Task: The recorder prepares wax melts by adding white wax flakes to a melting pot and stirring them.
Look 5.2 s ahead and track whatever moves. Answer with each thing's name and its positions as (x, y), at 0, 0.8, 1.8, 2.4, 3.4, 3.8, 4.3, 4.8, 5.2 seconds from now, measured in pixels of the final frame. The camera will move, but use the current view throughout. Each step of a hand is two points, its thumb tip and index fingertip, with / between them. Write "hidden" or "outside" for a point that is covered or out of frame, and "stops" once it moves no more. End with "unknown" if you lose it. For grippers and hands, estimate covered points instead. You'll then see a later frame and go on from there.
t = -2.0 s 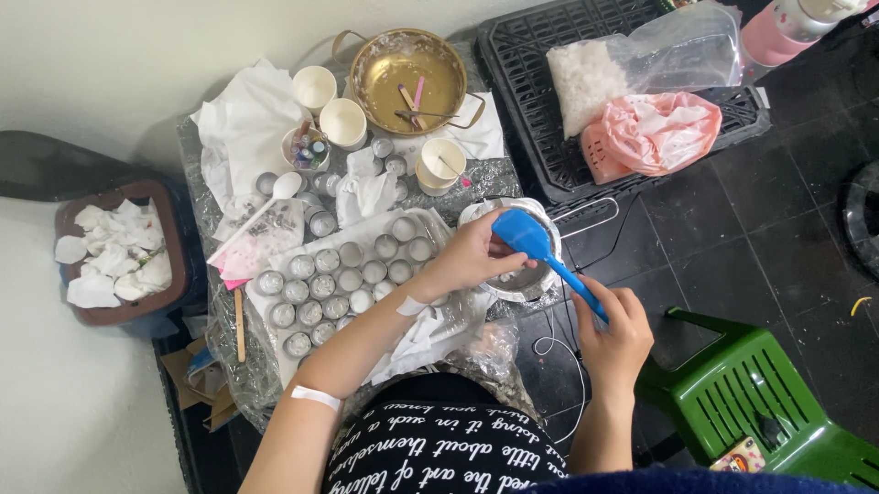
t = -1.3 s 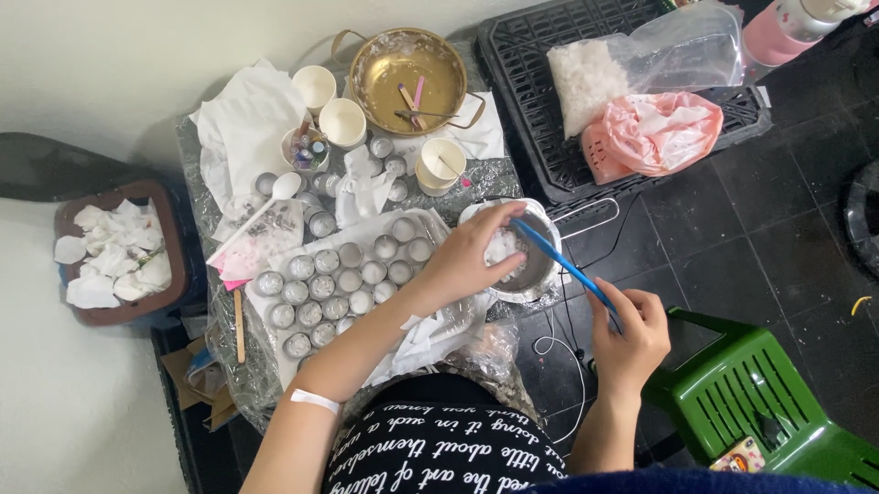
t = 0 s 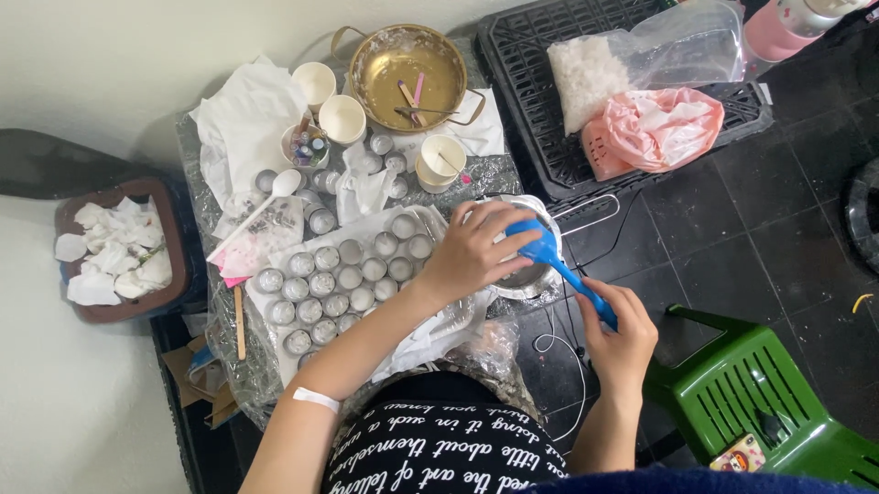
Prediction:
blue silicone spatula: (558, 266) (547, 271) (539, 276) (552, 260) stops
left hand: (529, 263)/(536, 237) (526, 218)/(529, 224) (538, 226)/(524, 234) (520, 202)/(524, 217) (541, 237)/(538, 226) (549, 245)/(535, 214) (529, 256)/(539, 217) (529, 247)/(536, 236) (530, 246)/(538, 236)
right hand: (579, 296)/(590, 280) (571, 294)/(578, 283) (564, 302)/(566, 305) (573, 294)/(584, 293) (573, 298)/(584, 298) (573, 299)/(585, 300) (568, 296)/(577, 296) stops

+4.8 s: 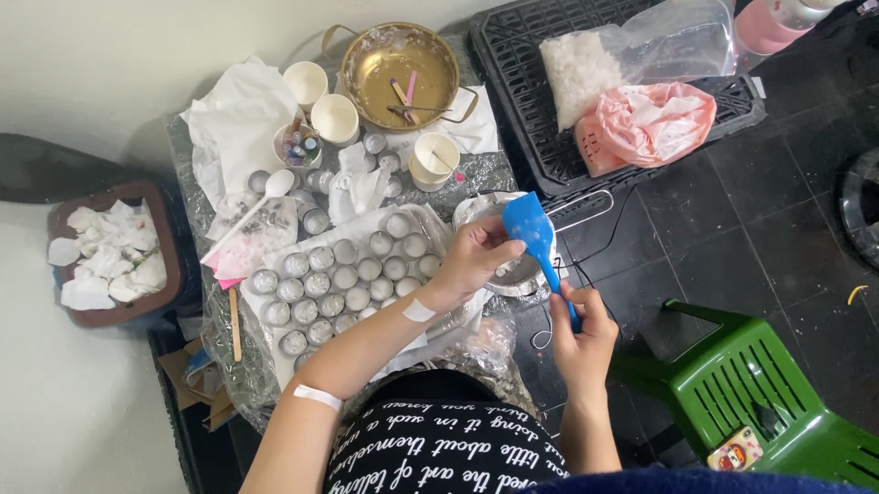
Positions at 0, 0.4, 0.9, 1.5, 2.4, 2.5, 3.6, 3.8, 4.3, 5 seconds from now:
left hand: (522, 247)/(529, 236) (523, 246)/(531, 236) (520, 250)/(524, 224) (511, 232)/(509, 222) (522, 243)/(534, 220) (524, 245)/(534, 224) (530, 250)/(516, 243) (523, 259)/(519, 247) (527, 238)/(528, 209) (516, 244)/(506, 235)
right hand: (554, 296)/(565, 300) (559, 296)/(567, 300) (562, 294)/(571, 294) (555, 293)/(567, 293) (557, 295)/(570, 289) (558, 297)/(569, 291) (567, 293)/(579, 289) (571, 293)/(582, 287) (562, 296)/(572, 289) (557, 296)/(566, 289)

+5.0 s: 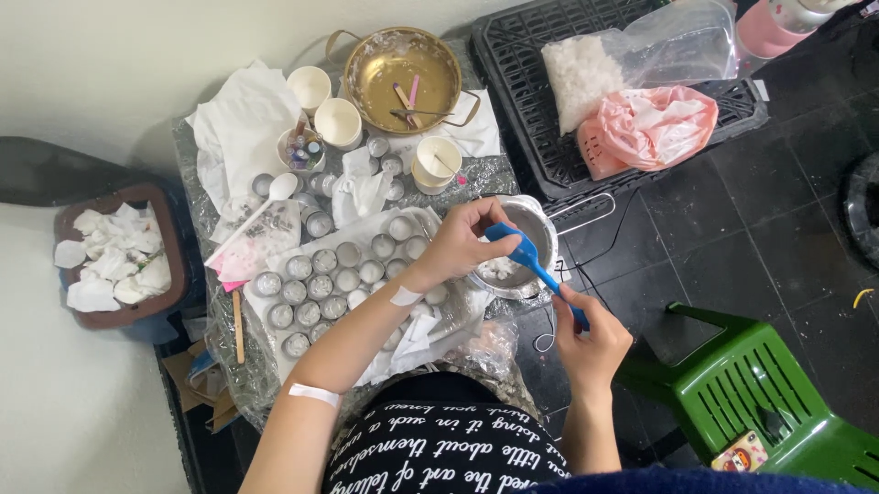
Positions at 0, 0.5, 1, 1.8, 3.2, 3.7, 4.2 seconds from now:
blue silicone spatula: (540, 270) (537, 268) (555, 260) stops
left hand: (517, 242)/(508, 233) (526, 246)/(519, 232) (514, 252)/(523, 246) (534, 255)/(543, 230) (532, 259)/(543, 234) (531, 259)/(537, 226) (518, 246)/(531, 236)

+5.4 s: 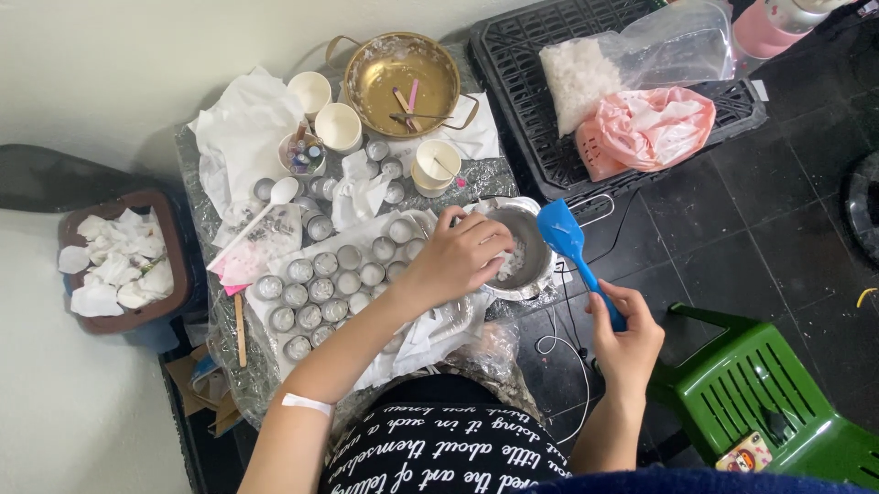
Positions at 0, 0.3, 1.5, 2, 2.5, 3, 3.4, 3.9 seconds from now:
blue silicone spatula: (580, 262) (559, 266) (569, 265) (567, 265) (544, 273) (546, 277) (545, 277) (559, 264)
left hand: (504, 258)/(507, 249) (522, 251)/(522, 238) (493, 222)/(489, 219) (504, 253)/(512, 243) (518, 248)/(519, 237) (520, 254)/(517, 242) (521, 246)/(517, 239) (503, 252)/(498, 248)
right hand: (593, 295)/(603, 284) (573, 297)/(583, 284) (582, 296)/(594, 285) (581, 296)/(593, 282) (562, 295)/(571, 285) (562, 299)/(572, 286) (558, 297)/(567, 284) (571, 293)/(583, 278)

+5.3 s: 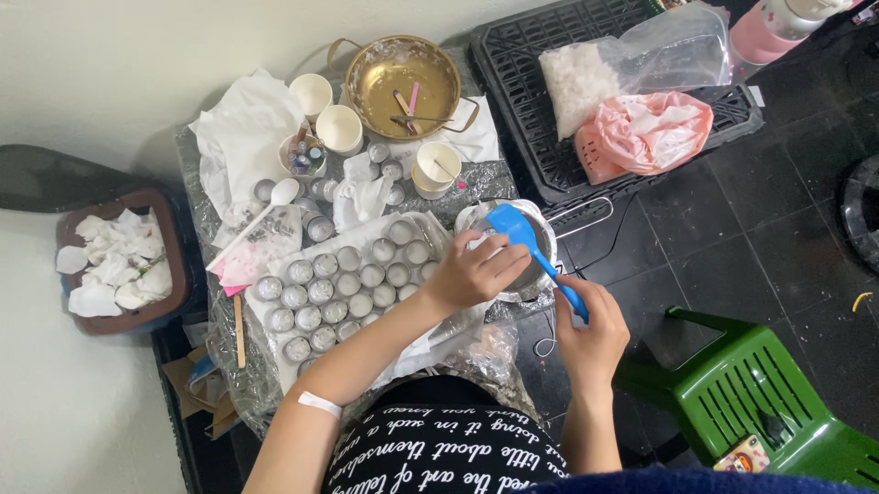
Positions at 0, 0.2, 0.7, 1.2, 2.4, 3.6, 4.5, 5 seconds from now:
blue silicone spatula: (540, 259) (543, 259) (561, 258) (578, 262) (570, 267) (558, 265) (555, 245) (554, 240)
left hand: (517, 264)/(523, 258) (513, 266)/(520, 261) (508, 270)/(513, 265) (478, 250)/(481, 242) (487, 210)/(484, 188) (499, 217)/(498, 218) (501, 232)/(495, 228) (487, 233)/(488, 221)
right hand: (556, 290)/(563, 277) (559, 291)/(566, 278) (577, 290)/(585, 282) (593, 295)/(600, 278) (586, 296)/(592, 283) (573, 292)/(581, 278) (561, 276)/(569, 266) (557, 270)/(566, 261)

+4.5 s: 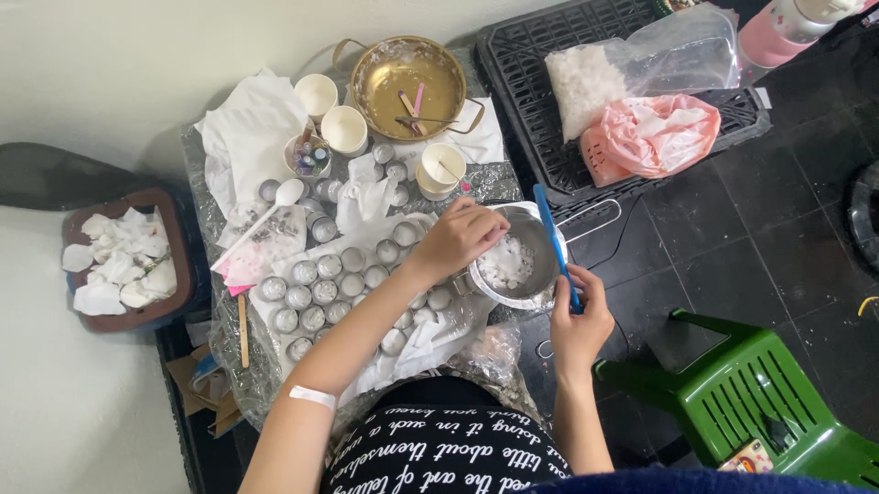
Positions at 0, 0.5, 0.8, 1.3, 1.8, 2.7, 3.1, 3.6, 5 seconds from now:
blue silicone spatula: (556, 247) (555, 242) (549, 245) (558, 245) (562, 245) (565, 246) stops
left hand: (502, 234)/(496, 230) (488, 235)/(489, 223) (490, 215)/(491, 210) (504, 228)/(499, 226) (508, 234)/(502, 233) (519, 244)/(516, 240) (523, 245)/(518, 239) (532, 254)/(529, 245) (515, 202)/(517, 201)

